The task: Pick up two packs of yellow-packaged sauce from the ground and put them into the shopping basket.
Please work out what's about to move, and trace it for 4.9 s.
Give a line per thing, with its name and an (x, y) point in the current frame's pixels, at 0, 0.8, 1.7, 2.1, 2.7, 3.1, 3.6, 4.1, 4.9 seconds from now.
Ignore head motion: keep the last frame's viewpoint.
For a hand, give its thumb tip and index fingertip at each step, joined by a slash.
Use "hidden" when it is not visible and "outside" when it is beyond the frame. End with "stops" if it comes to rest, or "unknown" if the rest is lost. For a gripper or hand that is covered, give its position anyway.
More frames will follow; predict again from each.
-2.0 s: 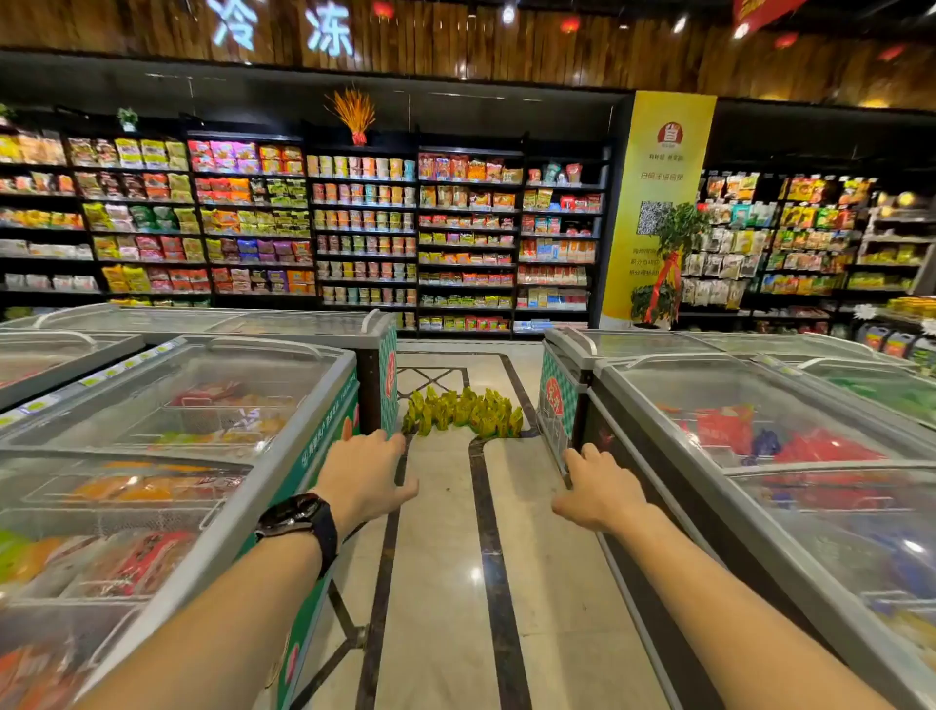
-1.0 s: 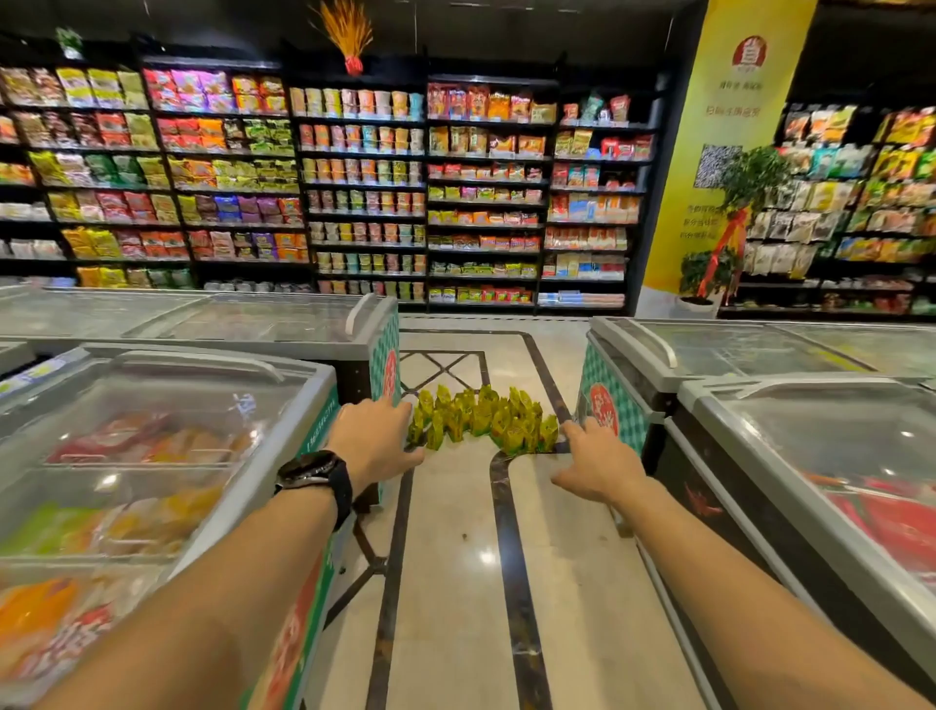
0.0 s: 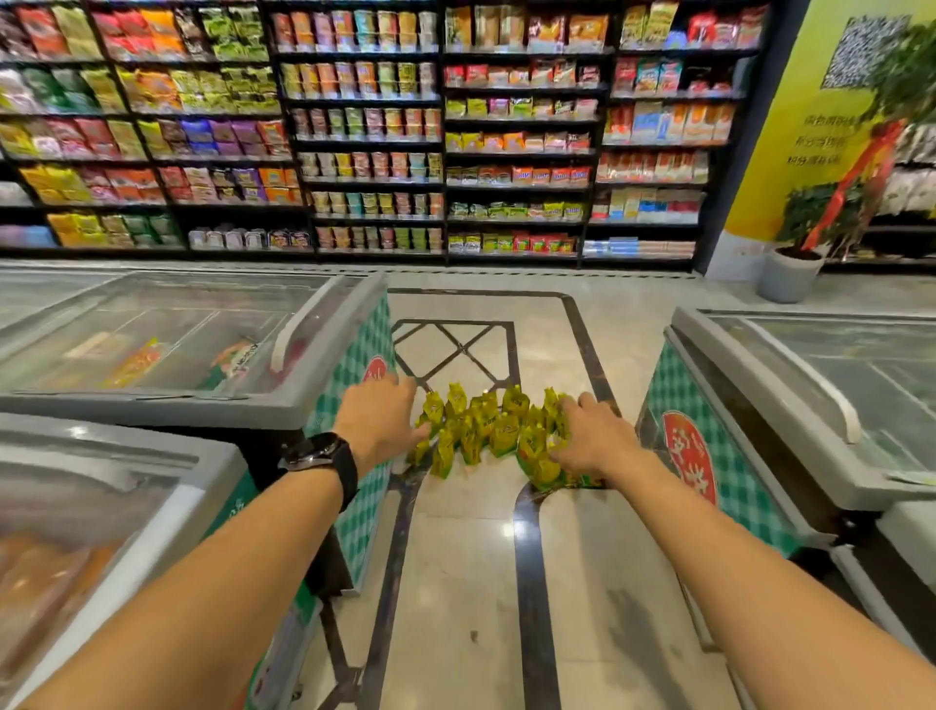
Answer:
yellow soybean paste pouch: (443, 452) (443, 452) (443, 452) (446, 455) (440, 457) (439, 460) (440, 463) (442, 464) (443, 477)
yellow soybean paste pouch: (469, 441) (469, 441) (469, 441) (469, 441) (470, 442) (473, 460) (475, 464) stops
left hand: (433, 419)/(406, 389) (443, 333)/(432, 323) (437, 434)/(446, 430) (447, 447)/(450, 441) (443, 445)/(434, 444) (439, 453)/(436, 450) (440, 460)/(435, 456) (441, 464)/(440, 457) (443, 475)/(432, 466)
right hand: (546, 450)/(562, 406) (490, 351)/(499, 339) (464, 436)/(473, 428) (470, 433)/(473, 434) (476, 433)/(476, 434) (481, 450)/(479, 452) (477, 468)/(476, 455) stops

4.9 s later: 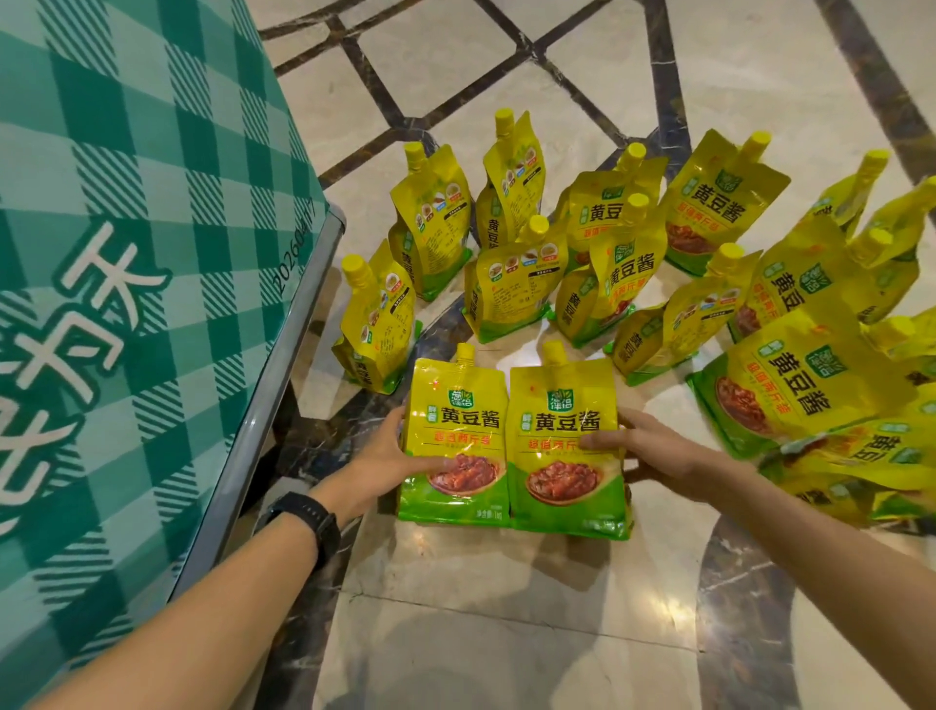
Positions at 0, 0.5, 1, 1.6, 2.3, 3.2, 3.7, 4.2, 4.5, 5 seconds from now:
yellow soybean paste pouch: (456, 442) (460, 447) (460, 466) (493, 376) hidden hidden hidden hidden hidden hidden
yellow soybean paste pouch: (566, 447) (572, 452) (573, 472) outside hidden hidden hidden hidden hidden hidden
left hand: (453, 464)/(421, 410) (472, 471)/(443, 431) (475, 494)/(451, 449) (556, 523)/(439, 352) unknown
right hand: (575, 450)/(573, 417) (569, 469)/(564, 446) (571, 480)/(567, 458) outside unknown

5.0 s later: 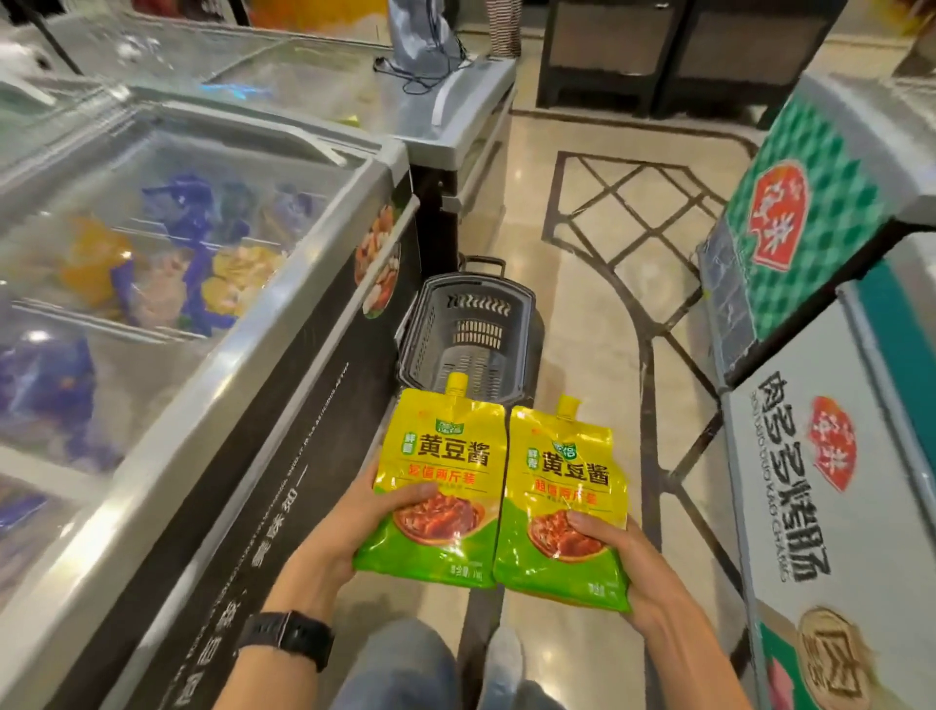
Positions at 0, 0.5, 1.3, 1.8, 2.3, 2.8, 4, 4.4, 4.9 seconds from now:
yellow soybean paste pouch: (437, 486) (427, 331) (457, 378) (457, 403) (444, 401) (439, 413) (448, 402) (446, 407) (442, 413)
yellow soybean paste pouch: (565, 505) (511, 350) (494, 373) (492, 390) (478, 377) (476, 414) (484, 404) (483, 408) (478, 412)
left hand: (444, 507)/(434, 454) (425, 315)/(418, 317) (457, 374)/(447, 364) (459, 397)/(446, 390) (453, 404)/(449, 388) (450, 410)/(447, 401) (459, 392)/(451, 385) (459, 396)/(458, 387) (457, 404)/(455, 391)
right hand: (574, 551)/(554, 498) (497, 337)/(511, 341) (487, 360)/(496, 355) (480, 377)/(496, 366) (472, 371)/(479, 362) (472, 405)/(479, 406) (468, 392)/(476, 382) (467, 392)/(474, 385) (463, 397)/(471, 391)

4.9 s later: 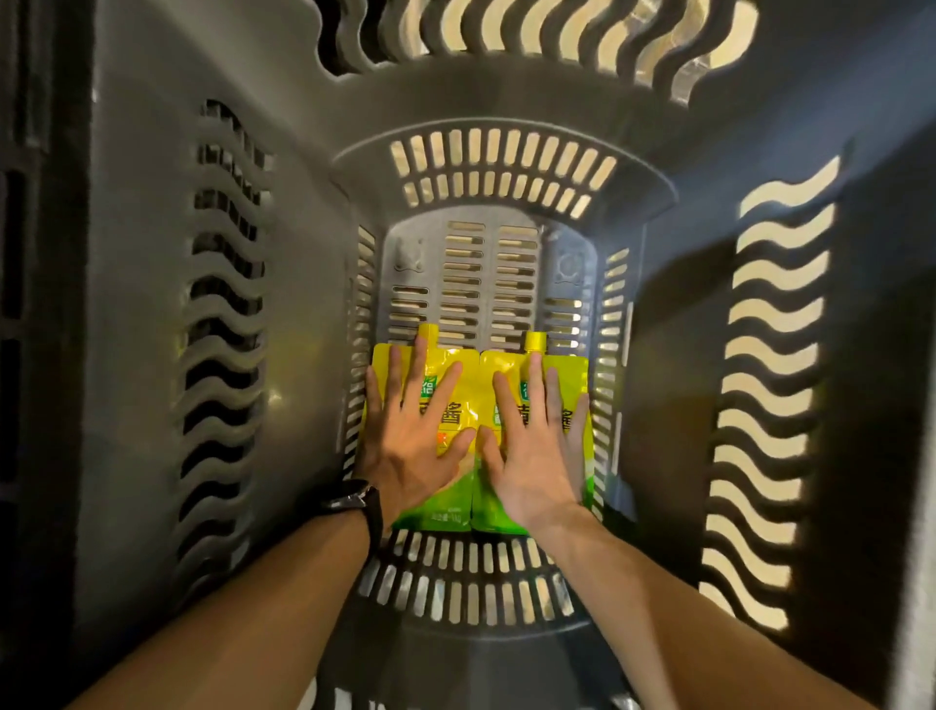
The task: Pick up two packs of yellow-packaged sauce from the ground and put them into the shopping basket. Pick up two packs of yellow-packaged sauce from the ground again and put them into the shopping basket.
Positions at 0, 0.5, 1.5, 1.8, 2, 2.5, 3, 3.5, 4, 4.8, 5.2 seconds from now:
left hand: (468, 428)/(450, 366) (448, 455)/(435, 393) unknown
right hand: (485, 423)/(504, 371) (483, 440)/(502, 350) unknown

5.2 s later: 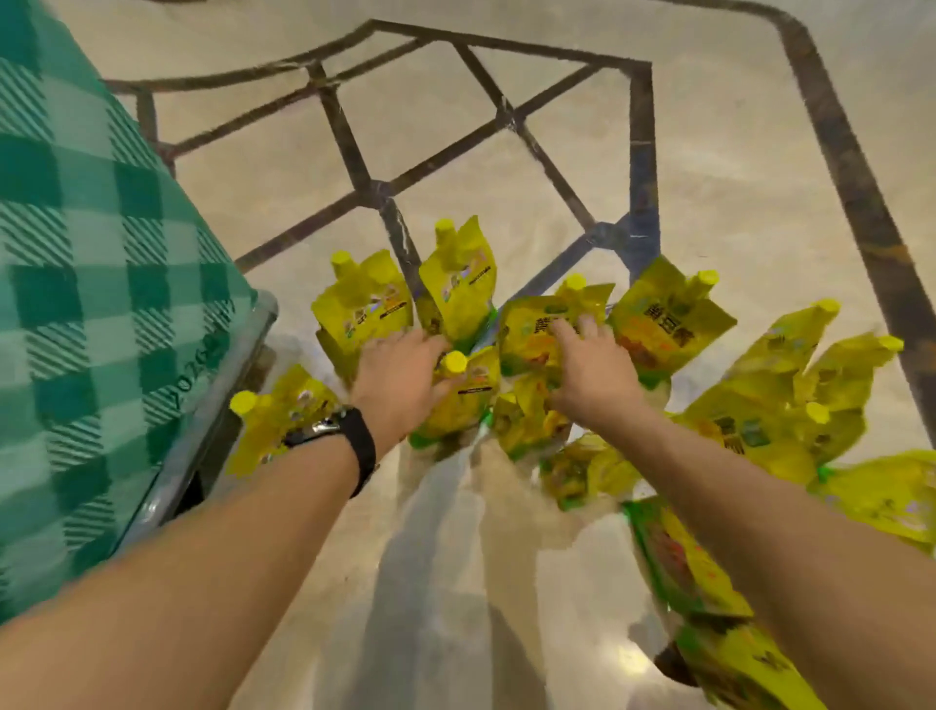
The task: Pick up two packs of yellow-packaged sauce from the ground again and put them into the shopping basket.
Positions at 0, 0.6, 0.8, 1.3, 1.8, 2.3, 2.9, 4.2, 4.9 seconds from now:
yellow soybean paste pouch: (458, 400) (417, 411) (409, 417) (413, 421) (430, 433) (407, 430) (404, 430) (391, 468) (372, 493)
yellow soybean paste pouch: (526, 413) (542, 412) (541, 413) (543, 417) (541, 416) (520, 428) (524, 423) (511, 426) (490, 487)
left hand: (462, 376)/(444, 352) (420, 362)/(404, 314) (422, 360)/(414, 315) (393, 389)/(416, 396) (440, 416)/(440, 384) (406, 417)/(401, 389) (374, 460)/(372, 403) (386, 518)/(368, 467) (362, 545)/(356, 492)
right hand: (549, 391)/(555, 324) (537, 378)/(549, 364) (552, 377)/(546, 358) (578, 381)/(559, 364) (573, 380)/(552, 365) (527, 397)/(515, 371) (524, 406)/(540, 386) (514, 413)/(527, 399) (486, 478)/(492, 436)

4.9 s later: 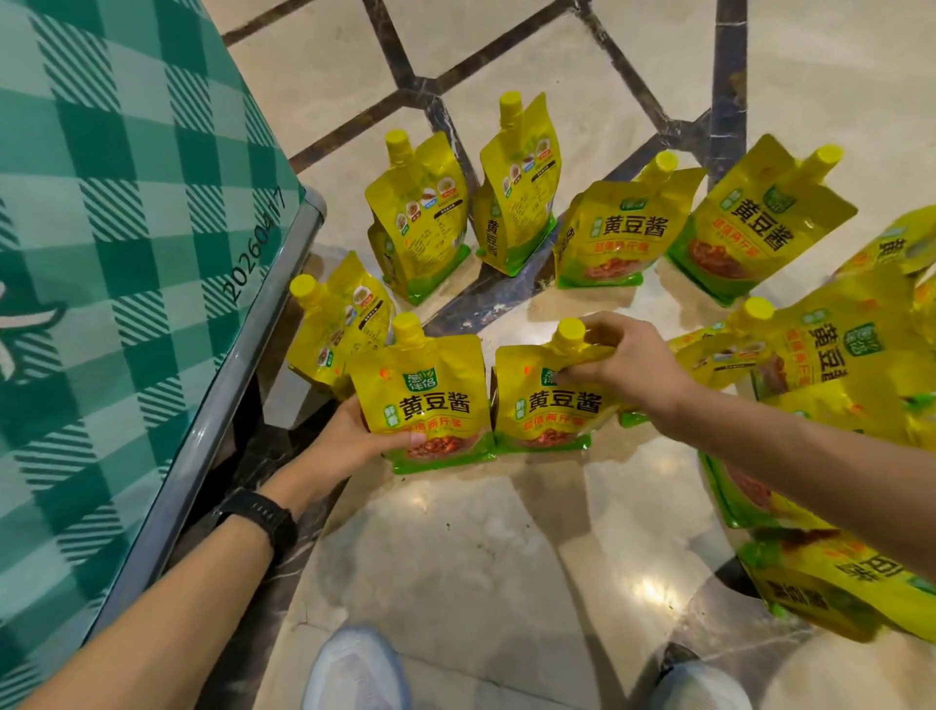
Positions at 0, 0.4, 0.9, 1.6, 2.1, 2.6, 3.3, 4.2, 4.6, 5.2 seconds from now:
yellow soybean paste pouch: (426, 401) (425, 402) (426, 394) (435, 384) (442, 412) hidden hidden hidden hidden hidden
yellow soybean paste pouch: (551, 395) (558, 402) (563, 403) (559, 392) (610, 418) hidden hidden hidden hidden hidden
left hand: (423, 441)/(412, 397) (427, 438)/(415, 393) (424, 429)/(418, 387) (439, 406)/(424, 370) (444, 437)/(445, 417) unknown
right hand: (553, 379)/(559, 337) (571, 443)/(564, 385) (567, 453)/(569, 390) (554, 422)/(576, 377) (630, 476)/(606, 410) unknown

